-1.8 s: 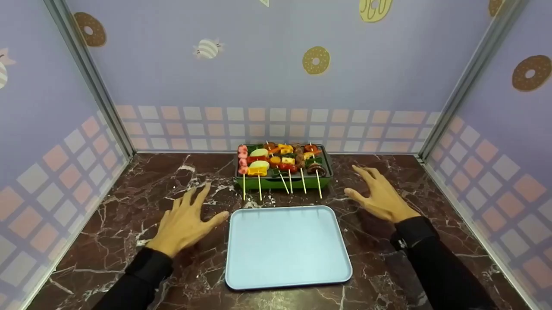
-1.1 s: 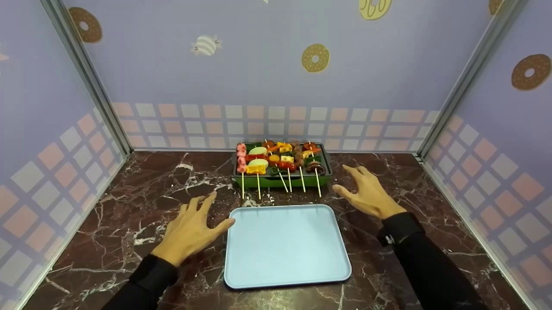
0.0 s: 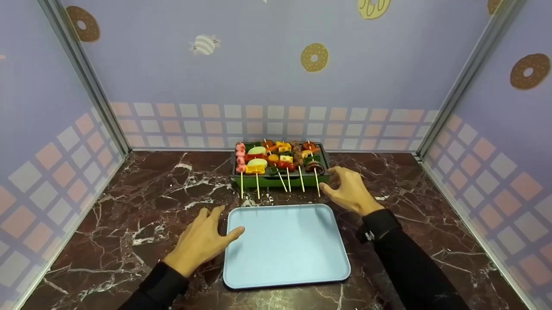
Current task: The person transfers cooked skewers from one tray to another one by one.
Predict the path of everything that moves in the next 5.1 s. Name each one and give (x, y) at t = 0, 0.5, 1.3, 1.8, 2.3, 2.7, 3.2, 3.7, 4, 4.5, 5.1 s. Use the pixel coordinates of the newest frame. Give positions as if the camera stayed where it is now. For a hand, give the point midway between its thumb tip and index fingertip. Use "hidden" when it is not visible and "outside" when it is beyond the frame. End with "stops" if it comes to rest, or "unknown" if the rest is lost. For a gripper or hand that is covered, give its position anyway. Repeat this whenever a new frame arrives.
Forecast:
shrimp, green pepper and octopus skewer: (311, 159) (311, 159) (312, 159) (312, 159) (313, 160) (316, 159) (321, 159) (326, 162) (325, 167) (318, 175) (306, 189)
left hand: (230, 212) (229, 222) (225, 226) stops
right hand: (320, 176) (314, 179) (313, 181) (314, 180) (315, 181) (316, 181) (319, 182) (325, 188) (324, 194) (320, 204) (308, 222)

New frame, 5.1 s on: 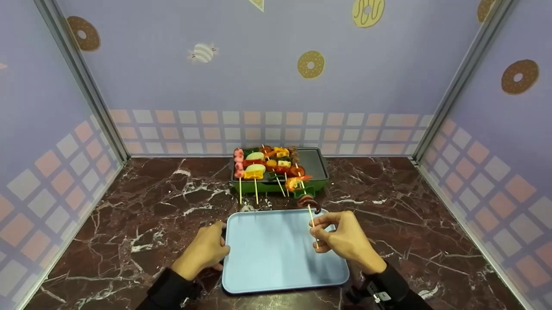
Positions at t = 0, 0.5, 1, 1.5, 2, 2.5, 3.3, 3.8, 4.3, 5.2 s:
shrimp, green pepper and octopus skewer: (304, 193) (293, 204) (281, 218) (275, 228) (263, 236) (250, 241) (244, 244) stops
right hand: (307, 226) (298, 240) (289, 253) (284, 262) (269, 269) (255, 276) (241, 279) (243, 279) (260, 259) (302, 191)

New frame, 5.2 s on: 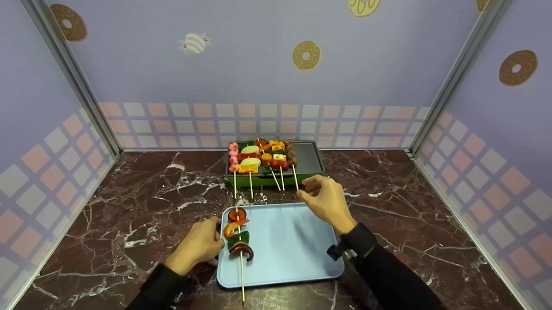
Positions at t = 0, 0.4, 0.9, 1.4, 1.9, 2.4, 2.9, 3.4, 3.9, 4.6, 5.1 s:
right hand: (297, 185) (299, 174) (295, 170) (293, 170) (292, 172) (293, 174) (294, 171) (294, 172) (295, 172) (297, 175) (300, 182)

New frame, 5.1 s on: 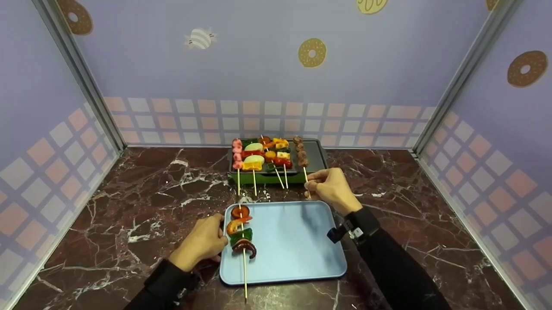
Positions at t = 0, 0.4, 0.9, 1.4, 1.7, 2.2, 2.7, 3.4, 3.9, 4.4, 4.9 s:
brown meatball skewer: (302, 156) (300, 160) (293, 166) (284, 181) (279, 192) (275, 203) (270, 216) (264, 225) (261, 230) stops
right hand: (304, 180) (302, 186) (297, 195) (289, 214) (285, 226) (281, 239) (277, 251) (271, 260) (267, 265) (258, 266) (257, 267)

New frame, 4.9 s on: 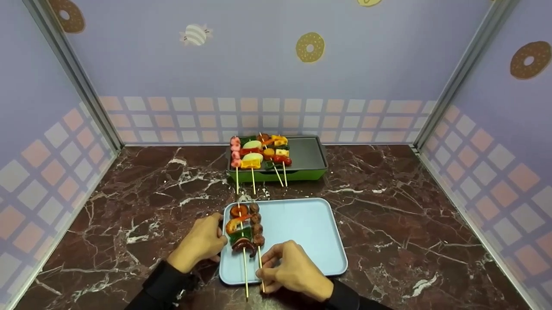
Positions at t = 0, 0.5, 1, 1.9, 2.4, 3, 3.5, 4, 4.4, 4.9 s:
right hand: (257, 266) (258, 266) (264, 259) (283, 218) (293, 188) (295, 169) (289, 161) (283, 162) (280, 164) (282, 168)

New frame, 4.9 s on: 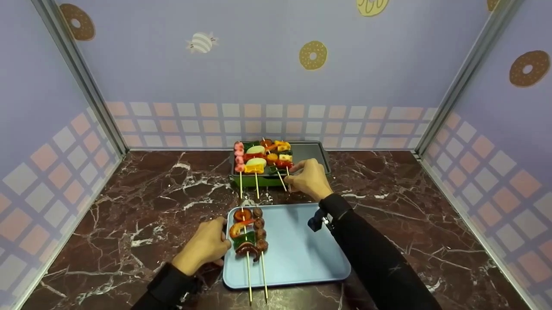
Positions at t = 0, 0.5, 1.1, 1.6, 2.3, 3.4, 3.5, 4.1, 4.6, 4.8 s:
yellow, green and red vegetable skewer: (285, 158) (287, 157) (287, 157) (289, 157) (291, 158) (299, 163) (299, 164) (301, 172) (302, 177) (303, 181)
right hand: (285, 173) (286, 175) (288, 175) (290, 174) (293, 175) (301, 184) (300, 186) (303, 196) (305, 203) (306, 206)

